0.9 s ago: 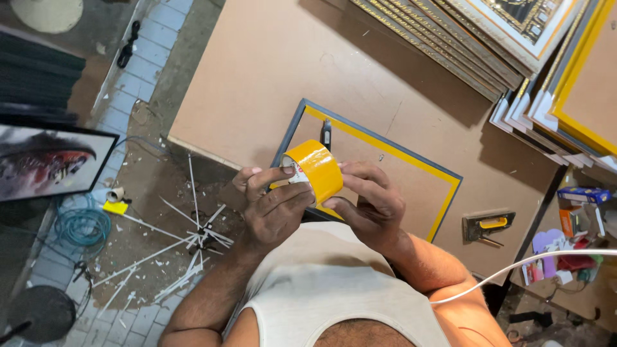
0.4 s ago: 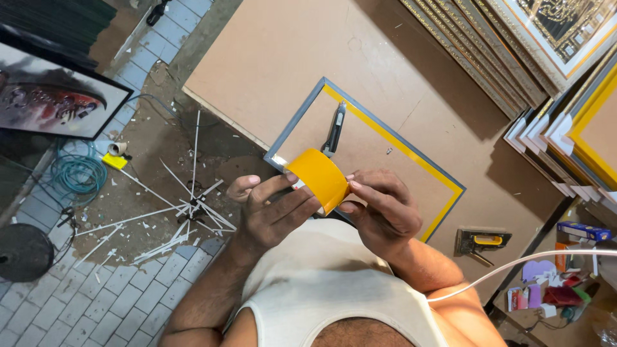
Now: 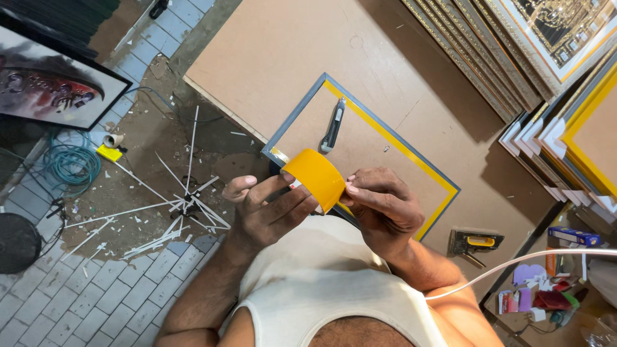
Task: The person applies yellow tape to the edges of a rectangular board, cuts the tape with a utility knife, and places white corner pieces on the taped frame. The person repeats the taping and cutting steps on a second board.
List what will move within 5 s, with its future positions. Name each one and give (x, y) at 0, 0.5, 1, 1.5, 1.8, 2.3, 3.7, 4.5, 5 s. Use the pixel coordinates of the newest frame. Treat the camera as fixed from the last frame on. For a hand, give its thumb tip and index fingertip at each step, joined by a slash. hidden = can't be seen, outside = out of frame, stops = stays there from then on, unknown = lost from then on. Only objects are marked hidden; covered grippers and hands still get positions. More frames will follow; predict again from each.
yellow tape roll: (313, 180) (313, 179) (320, 176) (323, 174) (323, 175) (326, 171) (293, 158) (264, 162) (263, 149)
left hand: (315, 204)/(317, 198) (317, 206)/(316, 206) (320, 205)/(322, 201) (323, 209)/(328, 199) (323, 211)/(329, 203) (322, 204)/(328, 201) (303, 143)/(300, 144) (279, 154)/(273, 146) (273, 145)/(272, 150)
right hand: (341, 200)/(350, 189) (341, 196)/(349, 170) (353, 183)/(361, 174) (331, 226)/(376, 193) (320, 222)/(362, 200) (321, 217)/(360, 195) (323, 132)/(323, 131) (341, 86)/(346, 88) (325, 66)/(331, 66)

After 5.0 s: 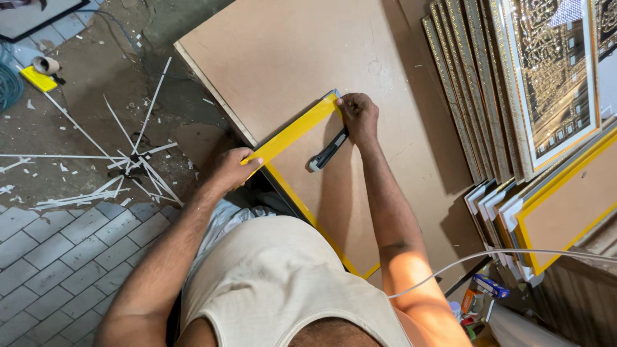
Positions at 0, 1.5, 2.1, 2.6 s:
black and grey utility knife: (329, 150) (329, 146) (279, 171) (269, 174)
right hand: (337, 98)/(342, 99) (300, 150)/(344, 128) (272, 182)/(283, 169) (268, 186)/(276, 177)

